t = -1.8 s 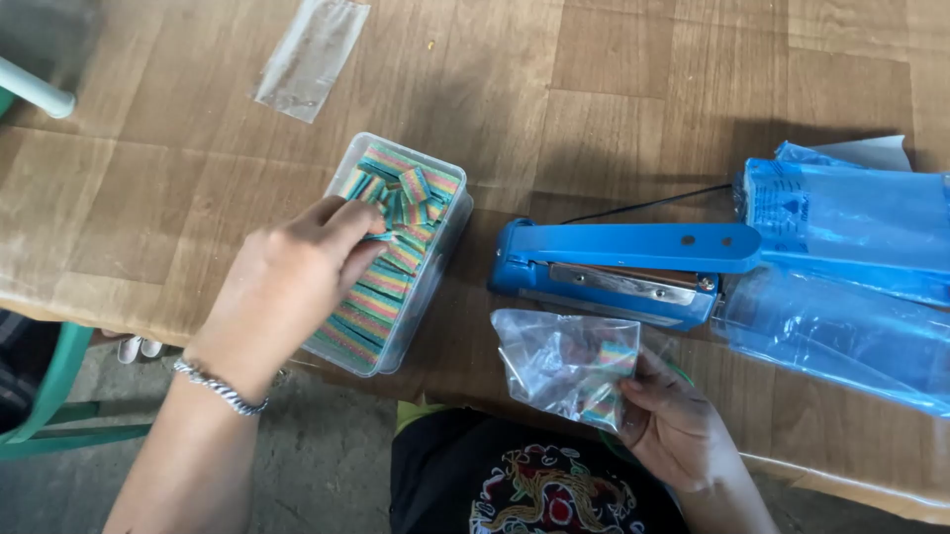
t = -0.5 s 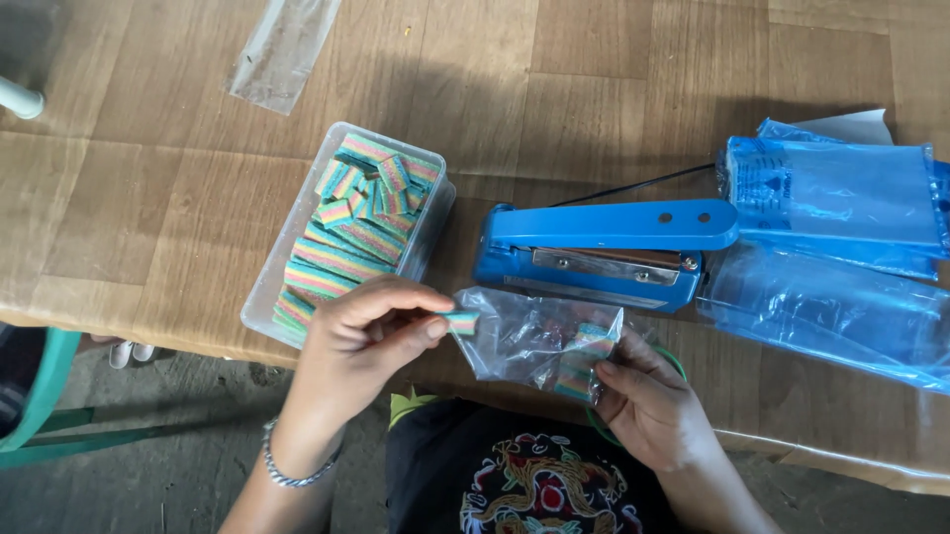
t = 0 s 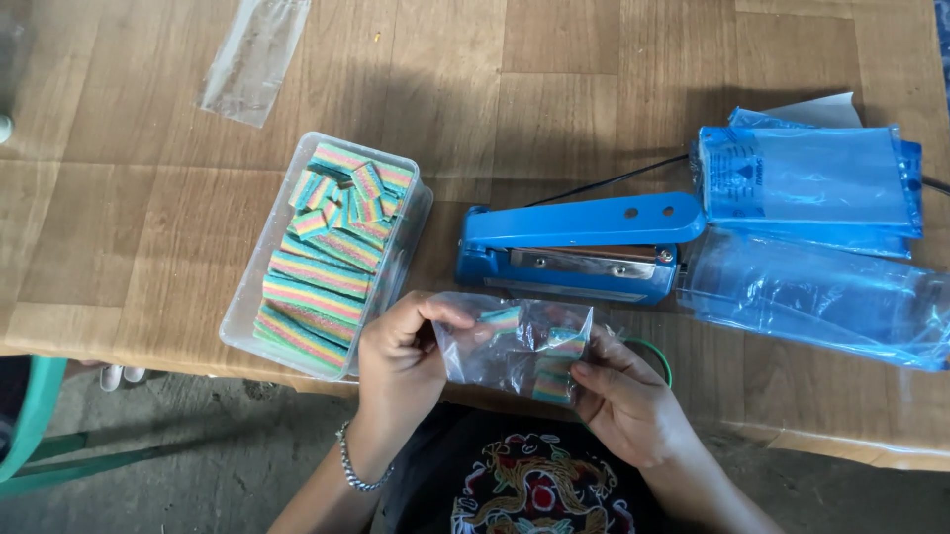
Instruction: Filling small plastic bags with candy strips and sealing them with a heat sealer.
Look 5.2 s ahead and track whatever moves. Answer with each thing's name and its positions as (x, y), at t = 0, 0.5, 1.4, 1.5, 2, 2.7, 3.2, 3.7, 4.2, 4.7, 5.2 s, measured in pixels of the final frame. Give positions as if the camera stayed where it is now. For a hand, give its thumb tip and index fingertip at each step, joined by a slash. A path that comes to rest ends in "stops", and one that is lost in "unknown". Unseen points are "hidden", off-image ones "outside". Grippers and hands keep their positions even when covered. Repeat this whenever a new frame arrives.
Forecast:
clear plastic bag with candy pieces: (514, 346) (530, 342) (537, 346) (532, 345) (537, 336) (542, 334) (538, 328) (524, 344) (537, 342) stops
small rainbow candy piece: (499, 320) (523, 312) (553, 317) (549, 316) (543, 302) (558, 311) (557, 311) (529, 327) (562, 340) (563, 335) (565, 328)
left hand: (487, 334)/(469, 325) (503, 319)/(500, 305) (537, 332)/(529, 322) (533, 335)/(526, 320) (530, 320)/(521, 303) (540, 322)/(545, 286) (538, 323)/(538, 302) (506, 339)/(505, 315) (545, 343)/(551, 322) (546, 342)/(548, 314) (542, 322)/(533, 316)
right hand: (577, 369)/(557, 315) (586, 368)/(564, 315) (587, 369)/(565, 321) (587, 371)/(571, 326) (593, 364)/(572, 314) (589, 362)/(567, 318) (591, 363)/(572, 307) (586, 374)/(569, 330) (588, 383)/(569, 337) (587, 373)/(567, 329) (581, 376)/(567, 329)

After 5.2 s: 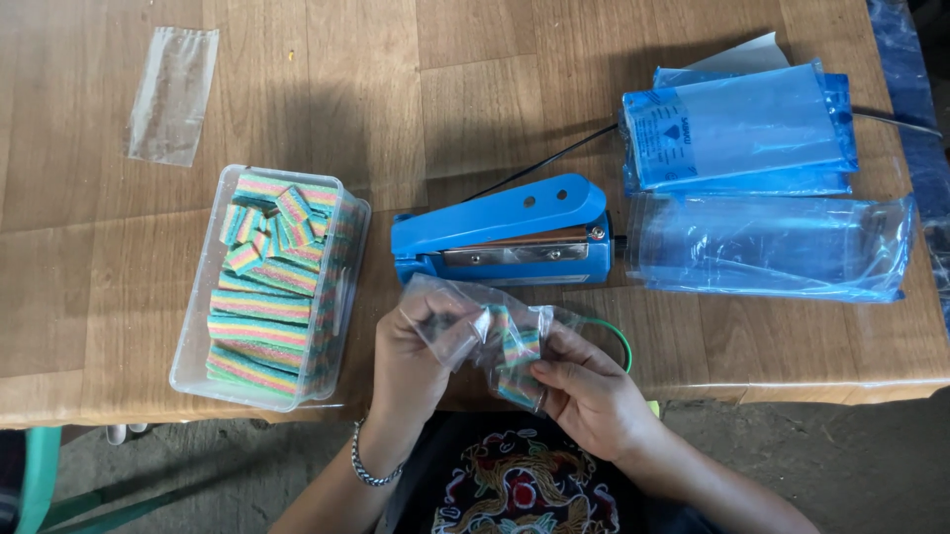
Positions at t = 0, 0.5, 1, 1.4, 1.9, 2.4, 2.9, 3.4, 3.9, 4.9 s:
small rainbow candy piece: (502, 323) (499, 323) (507, 320) (498, 328) (469, 327) (474, 333) (459, 316) (474, 316) (468, 303) (489, 310)
left hand: (479, 321)/(468, 317) (480, 345)/(479, 300) (482, 342)/(487, 304) (480, 347)/(480, 305) (464, 346)/(458, 301) (457, 343)/(467, 297) (456, 329)/(437, 313) (465, 307)/(460, 302) (449, 291)/(450, 266) (474, 329)/(472, 293)
right hand: (538, 365)/(519, 320) (542, 358)/(520, 312) (541, 358)/(523, 323) (543, 360)/(524, 324) (542, 363)/(522, 332) (544, 351)/(511, 301) (544, 345)/(511, 296) (549, 344)/(524, 297) (545, 342)/(529, 295) (544, 345)/(514, 295)

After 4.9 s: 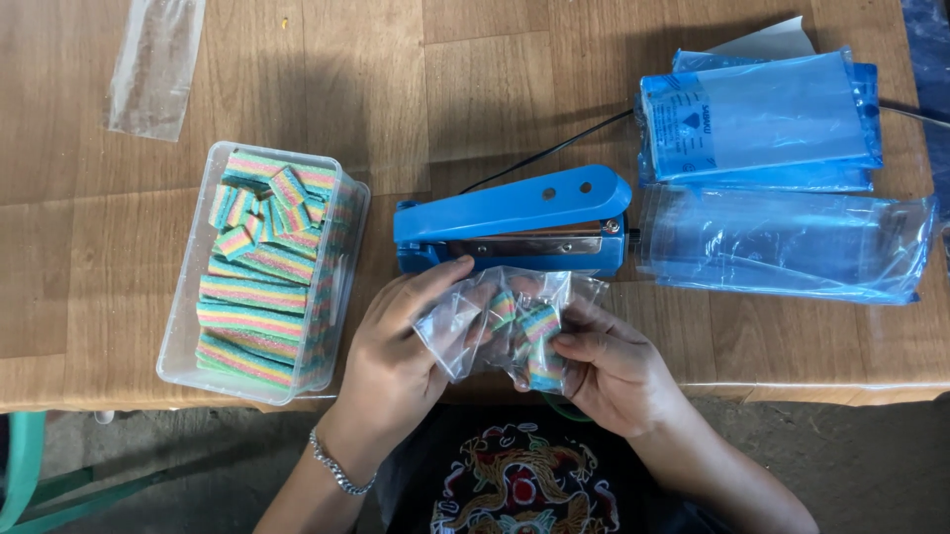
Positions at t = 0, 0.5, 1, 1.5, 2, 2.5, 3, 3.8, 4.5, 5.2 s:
clear plastic bag with candy pieces: (500, 325) (487, 329) (486, 330) (487, 334) (491, 334) (483, 341) (494, 342) (497, 334) (504, 337) (517, 327)
small rainbow candy piece: (502, 307) (495, 312) (479, 326) (488, 341) (490, 344) (499, 333) (505, 329) (521, 312) (520, 313) (530, 303)
left hand: (484, 326)/(485, 290) (471, 339)/(475, 293) (477, 336)/(475, 297) (450, 336)/(493, 312) (473, 335)/(491, 307) (482, 339)/(466, 328) (501, 341)/(483, 331) (519, 335)/(509, 308) (516, 329)/(504, 312) (514, 315)/(485, 310)
right hand: (555, 343)/(525, 290) (552, 347)/(516, 288) (553, 352)/(521, 294) (552, 349)/(516, 295) (554, 350)/(519, 295) (553, 354)/(519, 301) (552, 363)/(522, 308) (536, 351)/(524, 316) (528, 354)/(518, 307) (545, 340)/(530, 275)

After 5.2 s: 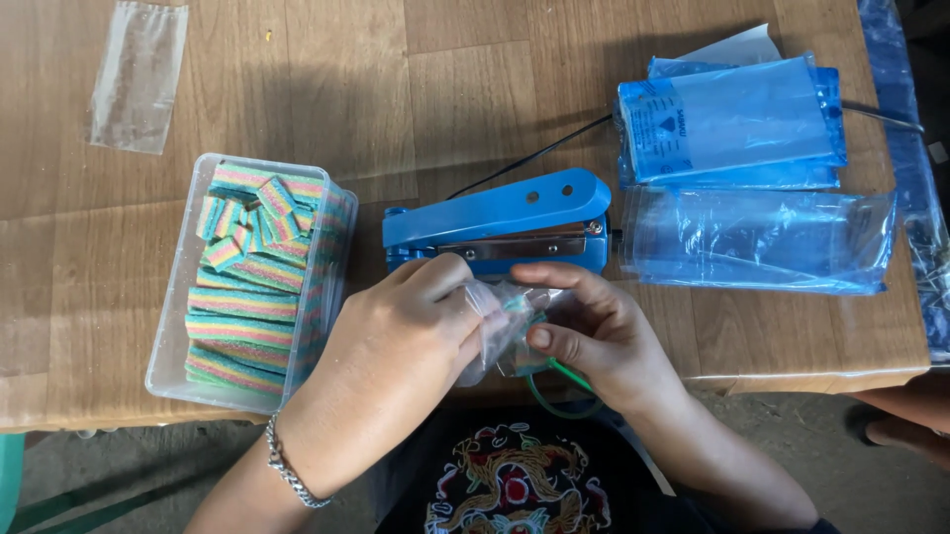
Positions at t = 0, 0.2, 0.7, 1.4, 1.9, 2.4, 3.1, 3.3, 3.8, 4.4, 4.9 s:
clear plastic bag with candy pieces: (505, 326) (500, 335) (526, 320) (533, 309) (535, 309) (572, 296) (574, 285) (570, 315) (535, 335) (517, 314) (515, 310)
left hand: (501, 315)/(473, 311) (506, 324)/(471, 325) (532, 306)/(522, 307) (512, 347)/(508, 326) (526, 340)/(532, 309) (553, 344)/(550, 329) (544, 387)/(524, 347) (541, 407)/(520, 365) (487, 363)/(477, 350) (523, 361)/(451, 372) (497, 354)/(445, 368)
right hand: (532, 338)/(516, 275) (525, 349)/(513, 297) (548, 323)/(539, 288) (566, 321)/(563, 295) (569, 319)/(553, 282) (590, 321)/(593, 270) (540, 335)/(509, 268) (571, 332)/(534, 249) (549, 388)/(489, 247) (554, 416)/(507, 301) (521, 379)/(497, 311)

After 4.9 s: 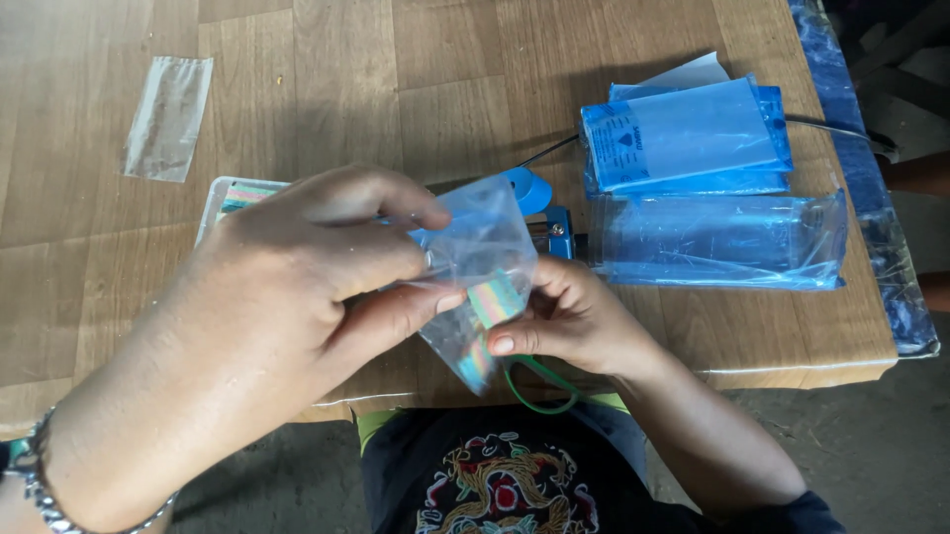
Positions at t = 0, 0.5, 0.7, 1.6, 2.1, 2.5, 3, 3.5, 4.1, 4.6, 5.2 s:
clear plastic bag with candy pieces: (478, 274) (492, 285) (469, 307) (486, 332) (485, 319) (473, 321) (470, 331) (464, 336) (482, 338) (500, 360) (521, 377)
left hand: (448, 291)/(406, 307) (479, 301)/(434, 300) (429, 328)/(466, 310) (481, 337)/(490, 310) (505, 310)/(505, 288) (501, 318)/(489, 311) (497, 331)/(493, 310) (484, 322)/(474, 312) (507, 332)/(489, 320) (515, 353)/(529, 320) (490, 353)/(537, 348)
right hand: (493, 348)/(472, 288) (499, 313)/(485, 287) (496, 334)/(476, 299) (509, 338)/(489, 321) (503, 352)/(489, 324) (515, 332)/(486, 290) (510, 346)/(487, 309) (511, 359)/(477, 295) (502, 334)/(468, 280) (525, 349)/(490, 283) (529, 334)/(493, 304)

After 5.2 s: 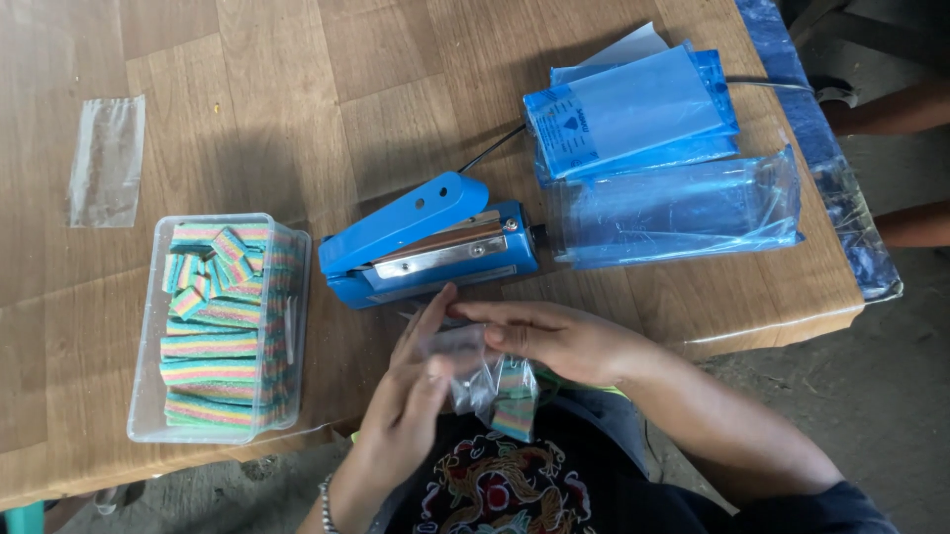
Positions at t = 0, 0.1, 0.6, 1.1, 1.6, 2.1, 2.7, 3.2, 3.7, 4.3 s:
clear plastic bag with candy pieces: (487, 378) (485, 369) (471, 336) (462, 320) (450, 333) (455, 334) (456, 323) (471, 325) stops
left hand: (444, 363)/(501, 347) (415, 378)/(491, 335) (476, 361)/(478, 341) (458, 368)/(479, 337) (456, 367)/(460, 321) (453, 356)/(483, 339) (462, 346)/(489, 308) (500, 338)/(507, 312) (499, 337)/(506, 299) (488, 341)/(516, 310)
right hand: (489, 334)/(457, 307) (496, 325)/(457, 304) (507, 331)/(448, 270) (491, 365)/(472, 337) (489, 356)/(481, 333) (493, 363)/(487, 341) (504, 354)/(486, 328) (501, 351)/(488, 325) (530, 336)/(506, 348) (524, 359)/(486, 329)

